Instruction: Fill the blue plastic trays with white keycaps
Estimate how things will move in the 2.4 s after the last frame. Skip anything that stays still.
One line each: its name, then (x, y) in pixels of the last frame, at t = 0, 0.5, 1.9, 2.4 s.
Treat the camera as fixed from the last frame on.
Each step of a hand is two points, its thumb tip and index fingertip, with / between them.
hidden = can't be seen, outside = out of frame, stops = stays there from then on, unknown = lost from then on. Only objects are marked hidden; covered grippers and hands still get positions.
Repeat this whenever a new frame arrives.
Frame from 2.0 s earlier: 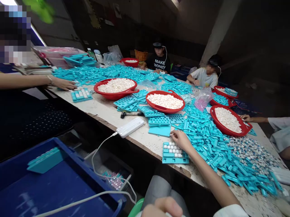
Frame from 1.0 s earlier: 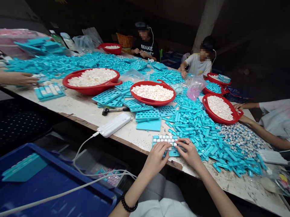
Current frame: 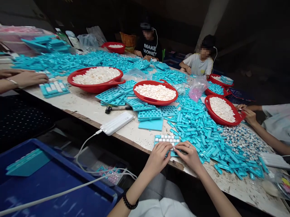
left hand: (169, 151)/(174, 148) (172, 158)/(176, 148) stops
right hand: (176, 149)/(173, 148) (175, 149)/(172, 148) (178, 154)/(172, 147) (178, 156)/(172, 149)

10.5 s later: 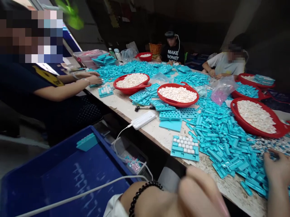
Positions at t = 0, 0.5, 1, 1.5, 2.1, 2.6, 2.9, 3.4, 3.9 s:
blue plastic keyboard tray with white keycaps: (185, 148) (185, 148) (185, 148) (185, 148) (184, 147) (191, 149) (192, 148) (191, 149) (189, 150)

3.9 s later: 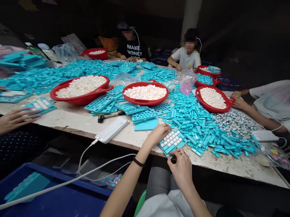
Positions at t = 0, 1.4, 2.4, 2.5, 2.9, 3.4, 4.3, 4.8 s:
left hand: (168, 130)/(173, 129) (168, 156)/(169, 164) (166, 152)/(171, 163) (166, 152)/(171, 163) (167, 152)/(173, 163) (171, 152)/(174, 164) (167, 152)/(173, 163) (169, 152)/(171, 167)

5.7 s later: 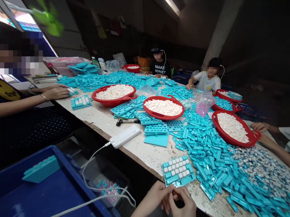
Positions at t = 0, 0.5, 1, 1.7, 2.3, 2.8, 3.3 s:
left hand: (175, 183)/(172, 207) (175, 183)/(173, 205) (173, 184)/(172, 204) (174, 185)/(171, 196) (174, 187)/(172, 198) (174, 185)/(173, 200) (173, 184)/(172, 202)

